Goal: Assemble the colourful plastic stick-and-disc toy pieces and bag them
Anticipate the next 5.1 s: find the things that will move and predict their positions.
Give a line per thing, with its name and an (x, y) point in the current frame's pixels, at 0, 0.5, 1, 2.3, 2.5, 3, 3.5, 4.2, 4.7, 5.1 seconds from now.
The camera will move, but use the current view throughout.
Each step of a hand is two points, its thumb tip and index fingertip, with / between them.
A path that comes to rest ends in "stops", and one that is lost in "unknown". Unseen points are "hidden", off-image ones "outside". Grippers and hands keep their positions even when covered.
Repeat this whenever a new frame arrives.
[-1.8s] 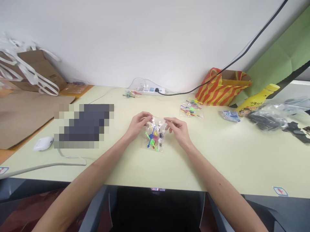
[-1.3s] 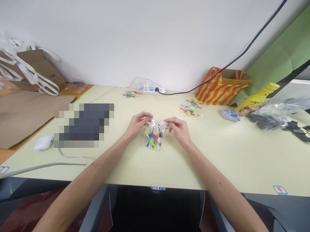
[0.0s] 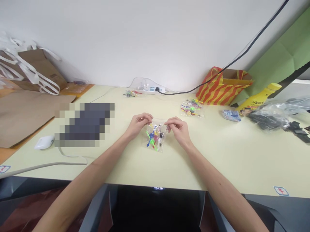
clear bag filled with colourful toy pieces: (155, 137) (154, 138) (156, 138) (156, 134) (156, 133) (157, 133) (158, 133) (158, 131) (185, 126) (192, 124)
left hand: (151, 121)/(151, 123) (154, 120)/(151, 123) (156, 123)/(155, 122) (155, 122)/(155, 120) (155, 122)/(155, 120) (154, 121)/(155, 119) (154, 121)/(156, 119) (153, 120)/(155, 117) (153, 119)/(155, 114) (151, 118)/(154, 114)
right hand: (169, 124)/(165, 126) (168, 125)/(164, 127) (167, 124)/(165, 119) (167, 122)/(166, 124) (167, 121)/(167, 124) (168, 121)/(167, 124) (168, 120)/(168, 122) (164, 125)/(163, 125) (184, 119)/(185, 121) (183, 111)/(184, 105)

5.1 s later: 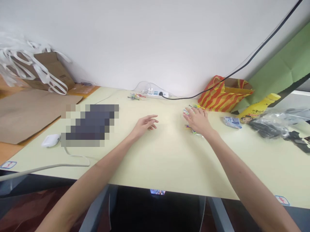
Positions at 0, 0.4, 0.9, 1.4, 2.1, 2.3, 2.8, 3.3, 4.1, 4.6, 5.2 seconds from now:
clear bag filled with colourful toy pieces: (195, 129) (192, 124) (199, 122) stops
clear plastic toy bag: (136, 97) (136, 97) (138, 95) (140, 99) (158, 132) (159, 131) (168, 130) (154, 120) (143, 128) stops
red stick-and-disc toy piece: hidden hidden hidden hidden (163, 136) (162, 135) (195, 156) stops
yellow stick-and-disc toy piece: hidden hidden hidden hidden (155, 130) (155, 127) (180, 150) stops
left hand: (156, 121)/(158, 117) (150, 117)/(153, 114) (140, 105)/(143, 101) (139, 107)/(144, 104) (151, 134)/(153, 124) (152, 131)/(153, 124) (168, 133)/(161, 122) (145, 121)/(141, 112) (152, 130)/(150, 121) (145, 126)/(146, 121) (150, 134)/(148, 123)
right hand: (186, 116)/(187, 109) (185, 123)/(184, 117) (189, 119)/(187, 113) (188, 124)/(184, 123) (180, 129)/(176, 129) (181, 129)/(177, 128) (185, 128)/(181, 127) stops

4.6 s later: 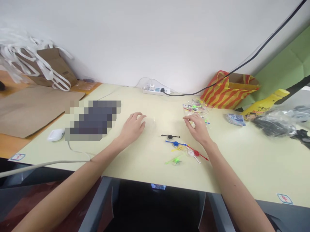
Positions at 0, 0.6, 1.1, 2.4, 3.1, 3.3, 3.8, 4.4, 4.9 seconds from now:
clear plastic toy bag: (144, 124) (144, 126) (143, 121) (140, 119) stops
black toy stick: (170, 136) (170, 136) (170, 136) (170, 136) (170, 136) (170, 136) (170, 136) (171, 133) (169, 128)
black toy disc: (170, 137) (170, 137) (170, 137) (170, 137) (170, 137) (170, 137) (170, 137) (170, 134) (168, 128)
left hand: (146, 122)/(147, 117) (150, 130)/(149, 119) (153, 122)/(154, 115) (158, 122)/(155, 124) (156, 120)/(146, 123) (156, 120)/(146, 124) (161, 124)/(160, 126) (169, 136)/(170, 130) (169, 131)/(170, 129)
right hand: (186, 121)/(183, 121) (186, 123)/(183, 123) (188, 123)/(185, 123) (187, 124)/(182, 124) (187, 125)/(182, 125) (187, 125)/(181, 125) (183, 126)/(181, 126) (176, 133)/(176, 136) (171, 133)/(171, 127)

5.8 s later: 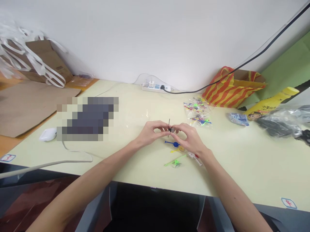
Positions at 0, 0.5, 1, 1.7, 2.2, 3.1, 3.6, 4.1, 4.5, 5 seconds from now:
black toy stick: (169, 128) (168, 129) (170, 128) (171, 134) (169, 128) (171, 127) (171, 128) (170, 130) (170, 129) (172, 131)
right hand: (172, 135)/(170, 130) (171, 134)/(170, 128) (172, 132)/(172, 126) (172, 128)/(173, 127) (170, 133)/(168, 131) (172, 136)/(168, 130) (172, 138)/(169, 131) (172, 135)/(167, 128) (170, 132)/(169, 128) (171, 129)/(172, 132)

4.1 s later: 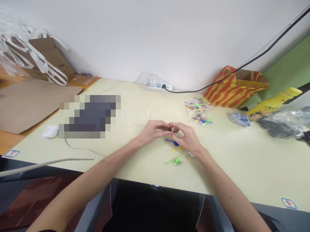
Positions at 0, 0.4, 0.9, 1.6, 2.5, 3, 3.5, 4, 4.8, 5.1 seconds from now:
clear plastic toy bag: (139, 117) (139, 117) (139, 117) (139, 117) (139, 117) (139, 117) (132, 119) (130, 116) stops
black toy stick: (171, 128) (171, 128) (173, 130) (176, 130) (162, 126) (162, 126) (164, 126) (166, 125) (165, 127) (164, 128)
black toy disc: (170, 128) (170, 128) (172, 130) (162, 122) (155, 118) (158, 127) (158, 127) (158, 127) (161, 127) (161, 126)
left hand: (172, 134)/(172, 130) (172, 133)/(171, 128) (172, 134)/(173, 130) (164, 126)/(165, 121) (159, 120)/(159, 117) (156, 117)/(159, 113) (145, 120)/(150, 114) (151, 119)/(155, 115) (162, 130)/(166, 127) (161, 129)/(163, 127)
right hand: (173, 134)/(169, 126) (171, 131)/(170, 127) (172, 128)/(174, 130) (175, 127)/(178, 130) (162, 124)/(164, 124) (162, 125)/(164, 125) (164, 125)/(164, 124) (166, 123)/(167, 122) (164, 125)/(166, 124) (165, 126)/(165, 124)

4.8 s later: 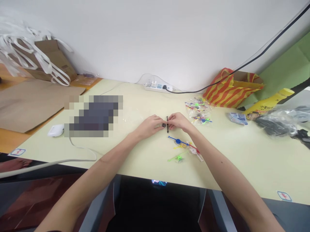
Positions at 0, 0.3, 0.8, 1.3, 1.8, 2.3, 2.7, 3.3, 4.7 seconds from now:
blue toy stick: (178, 140) (178, 140) (178, 140) (178, 140) (178, 140) (173, 137) (175, 127) stops
blue toy disc: (178, 141) (178, 141) (178, 141) (178, 141) (178, 141) (176, 134) (174, 127) (174, 128) (171, 124)
left hand: (164, 128)/(168, 126) (163, 127)/(165, 125) (162, 128)/(165, 124) (162, 126)/(166, 123) (169, 131)/(170, 127) (166, 130)/(169, 129) (171, 128)/(173, 120) (174, 132)/(176, 126) (173, 127)/(173, 125)
right hand: (166, 124)/(167, 122) (167, 125)/(167, 123) (165, 125)/(166, 123) (168, 124)/(168, 122) (177, 143)/(179, 141) (172, 140)/(173, 140) (174, 126)/(176, 126) (174, 124)/(175, 126) (171, 125)/(175, 126)

